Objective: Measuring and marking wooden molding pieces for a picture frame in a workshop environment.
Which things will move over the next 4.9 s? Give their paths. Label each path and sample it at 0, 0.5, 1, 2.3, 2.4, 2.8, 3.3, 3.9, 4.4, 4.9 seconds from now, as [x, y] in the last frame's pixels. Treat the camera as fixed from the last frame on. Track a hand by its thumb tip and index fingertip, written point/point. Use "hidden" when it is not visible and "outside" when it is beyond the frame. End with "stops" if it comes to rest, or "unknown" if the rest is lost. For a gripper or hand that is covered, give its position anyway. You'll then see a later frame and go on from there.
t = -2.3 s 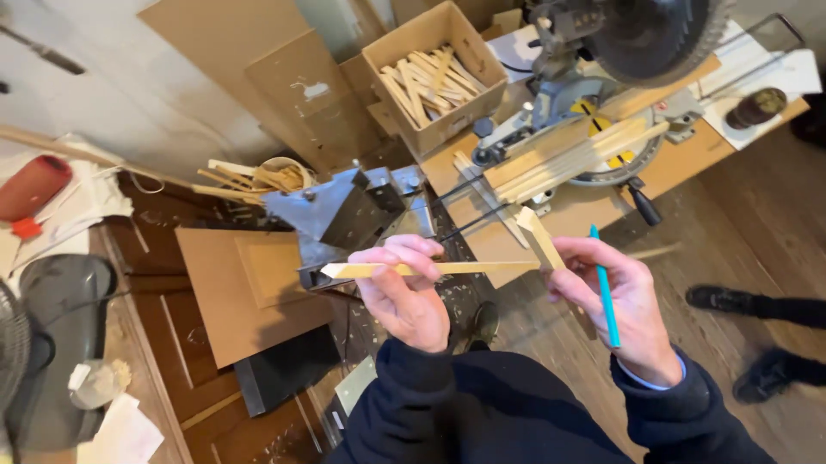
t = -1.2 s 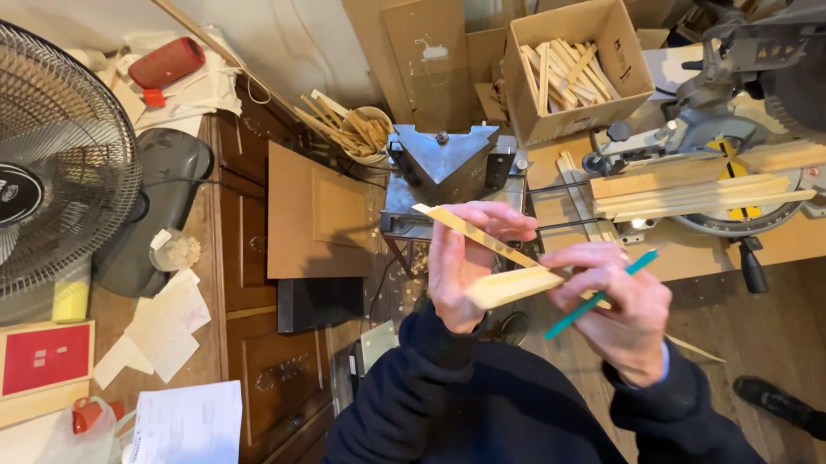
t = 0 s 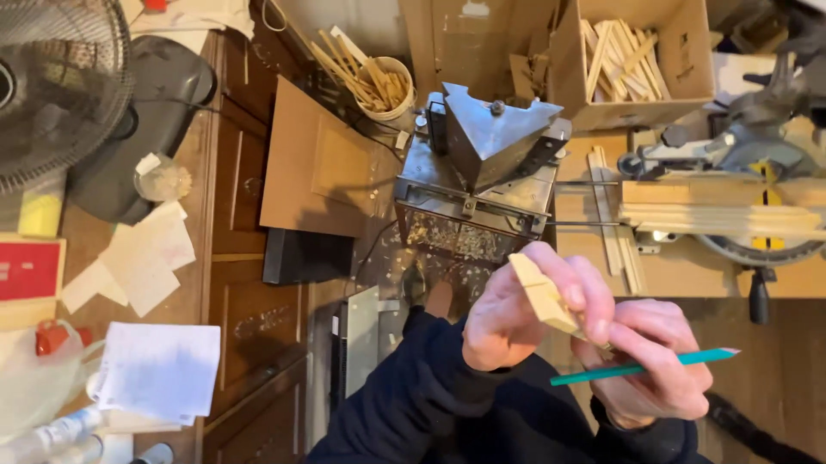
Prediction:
teal pencil: [643, 367] [619, 373] [615, 373] [608, 369] [678, 403] [603, 381] [733, 353] [616, 309] [650, 290] [631, 312]
long wooden molding strip: [568, 316] [540, 313] [544, 313] [563, 313] [572, 320] [489, 271] [573, 306] [620, 277] [636, 292] [651, 310]
short mitered wooden molding piece: [568, 322] [544, 328] [545, 330] [541, 324] [548, 328] [543, 316] [537, 303] [521, 232] [530, 242] [520, 274]
left hand: [528, 294]/[564, 309] [514, 300]/[545, 310] [522, 301]/[542, 315] [553, 337]/[554, 289] [550, 330]/[552, 285] [539, 316]/[564, 302] [549, 307]/[550, 265] [516, 200]/[499, 170] [539, 223]/[521, 186] [538, 274]/[513, 196]
right hand: [575, 315]/[612, 315] [545, 333]/[589, 326] [545, 338]/[587, 329] [550, 348]/[589, 326] [575, 379]/[625, 349] [496, 363]/[510, 310] [609, 320]/[660, 272] [573, 292]/[595, 264] [601, 295]/[586, 262] [583, 318]/[571, 285]

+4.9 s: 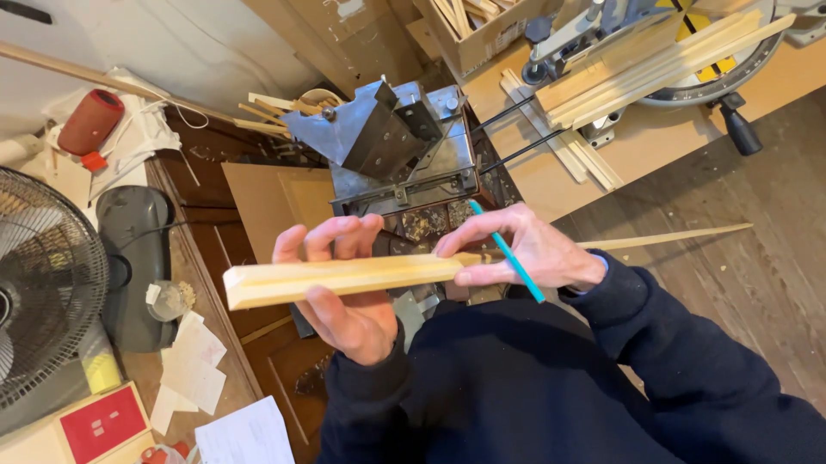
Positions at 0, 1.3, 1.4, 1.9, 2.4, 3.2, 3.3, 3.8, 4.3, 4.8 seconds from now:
teal pencil: [506, 251] [502, 281] [500, 281] [496, 281] [537, 281] [577, 171] [553, 173] [572, 223] [549, 244] [539, 188]
long wooden molding strip: [478, 256] [489, 250] [486, 249] [484, 250] [486, 248] [473, 229] [467, 238] [465, 238] [468, 232] [442, 184]
short mitered wooden molding piece: [348, 284] [319, 294] [316, 295] [315, 295] [313, 292] [537, 112] [516, 128] [507, 133] stops
left hand: [324, 290]/[303, 225] [416, 276]/[393, 240] [415, 277]/[392, 242] [416, 278]/[393, 243] [411, 275]/[390, 244] [390, 251]/[388, 232] [383, 251]/[381, 234] [364, 249]/[363, 235] [325, 232]/[323, 223] [318, 206]/[314, 194]
right hand: [460, 280]/[443, 254] [467, 275]/[465, 266] [465, 275]/[463, 266] [462, 276]/[462, 266] [493, 271]/[482, 257] [550, 165]/[560, 161] [540, 160]/[550, 155] [542, 207]/[545, 204] [535, 231]/[527, 223] [526, 185]/[520, 175]

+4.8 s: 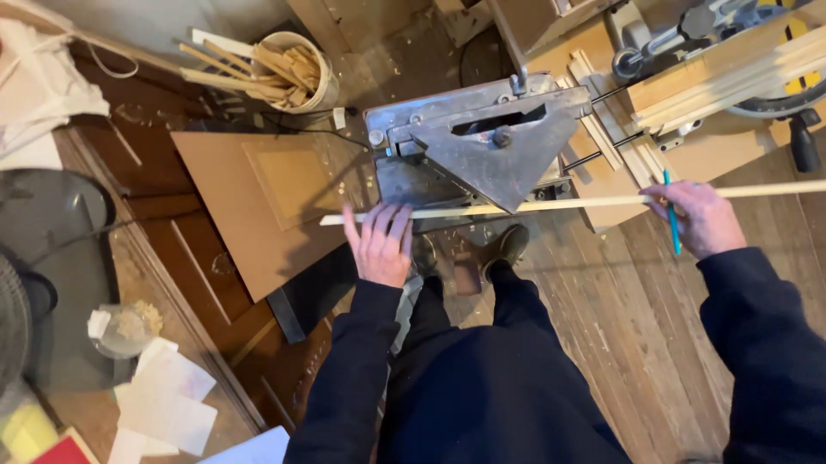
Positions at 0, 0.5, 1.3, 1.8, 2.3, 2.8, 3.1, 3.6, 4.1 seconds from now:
teal pencil: [671, 211] [659, 172] [653, 165] hidden hidden hidden [563, 234] [552, 191] [560, 191]
long wooden molding strip: [574, 204] [581, 172] [613, 150] [667, 143] [631, 157] [642, 156] [602, 166] [650, 149] [607, 169]
left hand: [405, 221]/[403, 207] [410, 214]/[415, 194] [427, 213]/[427, 192] [429, 214]/[428, 192] [429, 218]/[429, 200] [425, 217]/[432, 199] [426, 214]/[431, 199] [432, 213]/[435, 200] [433, 212]/[437, 199]
right hand: [650, 205]/[645, 193] [638, 174]/[642, 166] [624, 157]/[626, 149] [591, 198]/[575, 191] [566, 217]/[564, 207] [569, 223]/[569, 214] [564, 218]/[560, 208] [535, 197]/[530, 186] [538, 199]/[542, 186]

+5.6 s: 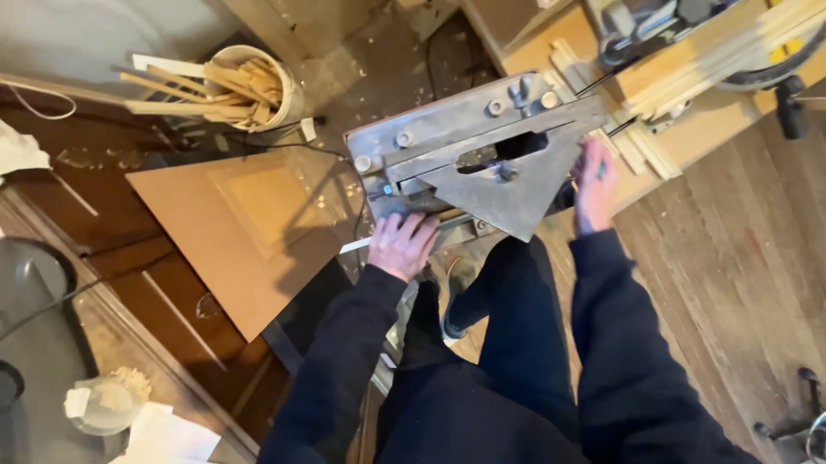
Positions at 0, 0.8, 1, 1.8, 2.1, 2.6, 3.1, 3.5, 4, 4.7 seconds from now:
teal pencil: [601, 169] [583, 166] [584, 161] [579, 159] [583, 173] [582, 174] [580, 174] [583, 178] [580, 169] [580, 166]
right hand: [600, 146]/[584, 144] [574, 141]/[567, 149] [579, 142]/[570, 147] [569, 141]/[562, 146] [577, 140]/[564, 146] [579, 148]/[565, 148] [575, 149]/[561, 151] [577, 143]/[560, 148] [558, 152]/[563, 149] [568, 146]/[563, 148]

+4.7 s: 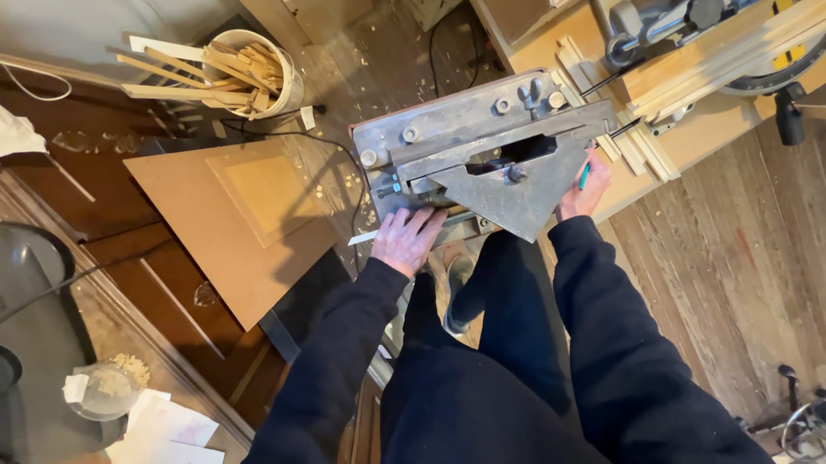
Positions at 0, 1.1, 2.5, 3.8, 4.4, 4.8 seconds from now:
teal pencil: [585, 174] [573, 173] [585, 152] [747, 245] [720, 239] [815, 170]
short mitered wooden molding piece: [607, 147] [607, 147] [589, 112] [692, 176] [647, 185] [722, 142]
short mitered wooden molding piece: [413, 226] [376, 256] [508, 373] [670, 179] [642, 197] hidden
left hand: [430, 231]/[443, 211] [395, 265]/[408, 249] [505, 349]/[509, 317] [677, 236]/[688, 151] [665, 245]/[676, 167] [650, 310]/[641, 212]
right hand: [574, 153]/[568, 154] [554, 157]/[564, 151] [590, 138]/[603, 132] [648, 245]/[684, 174] [627, 236]/[661, 177] [726, 161]/[738, 117]

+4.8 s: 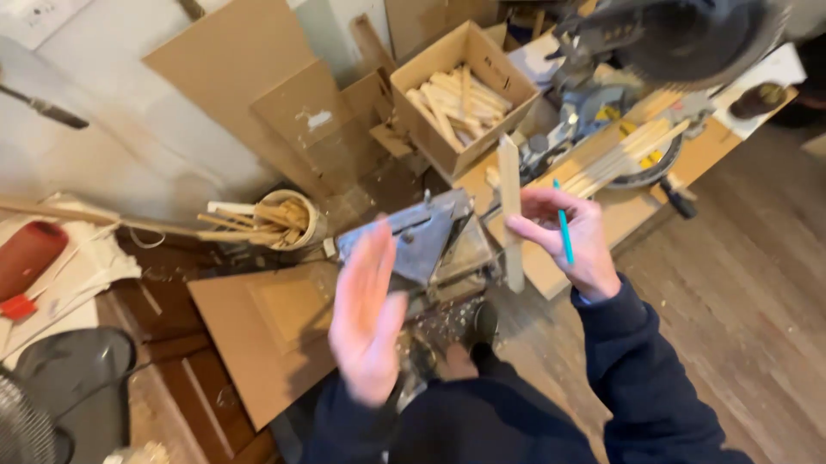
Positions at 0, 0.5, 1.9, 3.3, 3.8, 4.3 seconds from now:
teal pencil: [563, 222] [520, 108] [732, 174] [619, 348] [611, 380] [646, 382]
long wooden molding strip: [679, 190] [679, 190] [680, 150] [625, 393] [525, 338] [608, 388]
short mitered wooden molding piece: [511, 213] [496, 109] [456, 100] stops
short mitered wooden molding piece: hidden hidden [613, 267] [625, 403] [500, 345] [593, 384]
left hand: [403, 297]/[374, 242] [441, 370]/[445, 349] [618, 285]/[615, 260] outside/[675, 421] outside [610, 423]/[624, 385]
right hand: [508, 223]/[511, 197] [488, 115]/[496, 104] [704, 176]/[701, 158] [605, 374]/[560, 346] [576, 399]/[570, 365] [627, 403]/[574, 368]

